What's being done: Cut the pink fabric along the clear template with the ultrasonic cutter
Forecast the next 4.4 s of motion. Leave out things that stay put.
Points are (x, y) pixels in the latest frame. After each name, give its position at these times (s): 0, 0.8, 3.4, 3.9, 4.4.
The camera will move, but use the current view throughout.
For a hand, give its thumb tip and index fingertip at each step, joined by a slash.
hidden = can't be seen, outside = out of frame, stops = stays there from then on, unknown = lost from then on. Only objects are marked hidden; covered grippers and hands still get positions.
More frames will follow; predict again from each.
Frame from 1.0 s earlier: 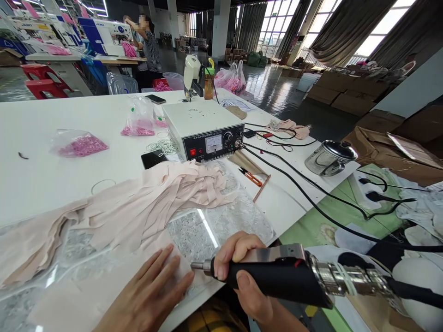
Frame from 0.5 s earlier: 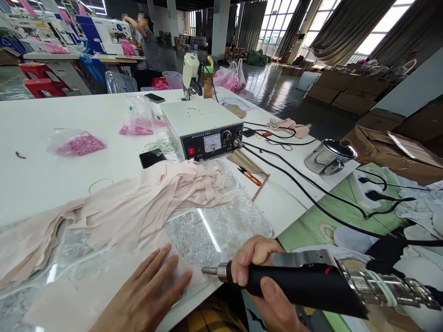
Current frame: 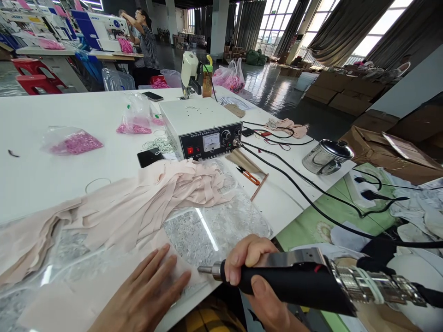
black handheld ultrasonic cutter: (291, 279) (307, 280) (292, 261) (269, 267) (270, 247)
pale pink fabric piece: (111, 283) (112, 282) (107, 269) (101, 278) (106, 267)
left hand: (162, 292)/(191, 274) (163, 293)/(190, 275) (148, 275)/(169, 279) (135, 300)/(168, 282) (157, 270)/(185, 254)
right hand: (254, 278)/(249, 267) (276, 276)/(263, 262) (282, 262)/(269, 249) (251, 262)/(239, 250) (248, 235)/(244, 224)

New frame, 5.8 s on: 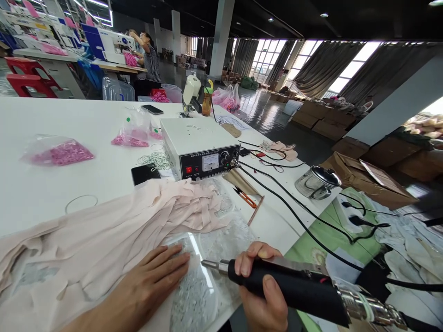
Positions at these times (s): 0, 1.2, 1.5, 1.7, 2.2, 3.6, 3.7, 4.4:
black handheld ultrasonic cutter: (294, 288) (297, 285) (295, 285) (294, 283) (293, 282) (288, 282) (289, 282) (283, 279)
pale pink fabric piece: (114, 286) (122, 275) (119, 277) (118, 278) (119, 276) (112, 284) stops
left hand: (171, 279)/(192, 267) (164, 279)/(190, 274) (163, 278)/(190, 274) (162, 281)/(191, 276) stops
right hand: (271, 275)/(261, 259) (273, 276)/(263, 260) (271, 275)/(262, 260) (270, 274)/(260, 259) (270, 272)/(259, 256) (267, 271)/(259, 256) (267, 271)/(259, 256) (263, 268)/(255, 254)

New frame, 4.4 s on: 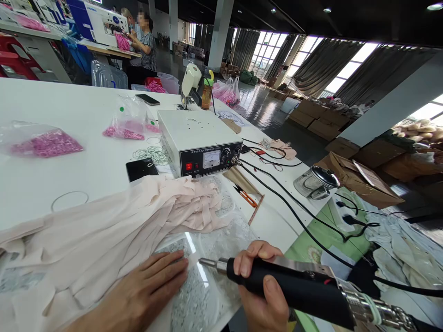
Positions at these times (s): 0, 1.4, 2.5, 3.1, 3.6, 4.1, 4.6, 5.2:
black handheld ultrasonic cutter: (295, 288) (280, 276) (268, 276) (265, 278) (272, 284) (281, 282) (290, 279) (311, 328)
pale pink fabric piece: (107, 288) (97, 294) (91, 299) (90, 300) (86, 304) (82, 307) (63, 329) outside
right hand: (272, 275)/(263, 259) (253, 263)/(249, 260) (244, 268)/(238, 260) (236, 269)/(231, 264) (247, 280)/(239, 271) unknown

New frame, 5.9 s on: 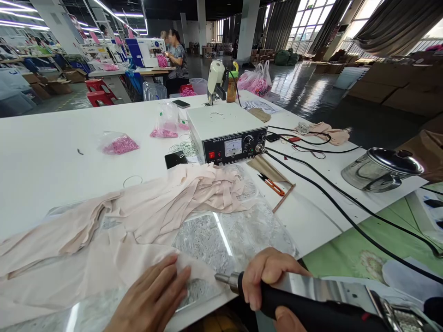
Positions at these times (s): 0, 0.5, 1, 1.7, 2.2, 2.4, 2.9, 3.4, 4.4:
black handheld ultrasonic cutter: (318, 306) (320, 310) (313, 311) (299, 310) (302, 319) (304, 318) (296, 307) (277, 288) (260, 274)
left hand: (177, 290)/(189, 270) (179, 294)/(193, 274) (180, 291)/(195, 274) (177, 286)/(189, 267) (196, 300)/(210, 271) (198, 302)/(212, 273) (205, 304)/(213, 274) (207, 303)/(211, 272) (210, 306)/(209, 272)
right hand: (277, 300)/(266, 283) (282, 304)/(268, 287) (284, 330)/(271, 295) (291, 307)/(277, 308) (287, 323)/(274, 320) (290, 318)/(278, 316) (287, 308)/(273, 308) (260, 287)/(246, 276) (234, 275)/(228, 267)

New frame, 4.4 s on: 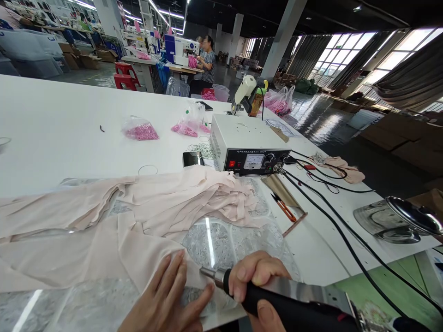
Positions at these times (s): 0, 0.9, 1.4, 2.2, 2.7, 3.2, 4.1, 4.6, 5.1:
black handheld ultrasonic cutter: (294, 304) (284, 294) (297, 305) (296, 300) (274, 283) (291, 296) (270, 281) (268, 280) (260, 279)
left hand: (206, 320)/(214, 282) (206, 315)/(213, 280) (205, 317)/(214, 283) (203, 314)/(214, 281) (206, 315)/(217, 285) (203, 319)/(213, 283) (204, 311)/(210, 279) stops
right hand: (264, 297)/(254, 286) (252, 288)/(245, 276) (265, 298)/(256, 285) (264, 297)/(255, 278) (241, 279)/(238, 264) (264, 280)/(250, 276) (245, 274)/(239, 262) (241, 273)/(236, 263) (227, 270)/(228, 262)

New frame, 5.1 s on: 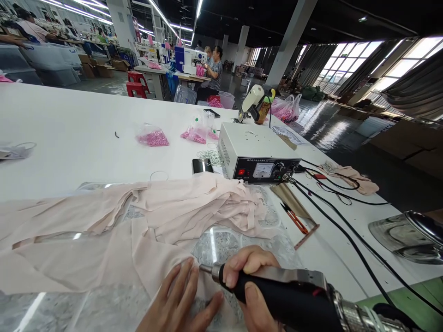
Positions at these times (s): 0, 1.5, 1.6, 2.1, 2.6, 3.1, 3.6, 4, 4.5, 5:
black handheld ultrasonic cutter: (280, 295) outside outside outside outside outside outside outside outside outside
pale pink fabric piece: (132, 255) (183, 273) (186, 272) (190, 277) (202, 263) (186, 256) stops
left hand: (216, 326)/(222, 293) (223, 259)/(226, 264) (223, 261)/(232, 266) (225, 267)/(222, 279) (228, 289)/(245, 313) (226, 289)/(228, 302) (225, 290)/(231, 307) (225, 293)/(231, 307) stops
right hand: (246, 283)/(246, 274) outside/(357, 330) outside/(360, 331) outside outside outside outside outside outside outside

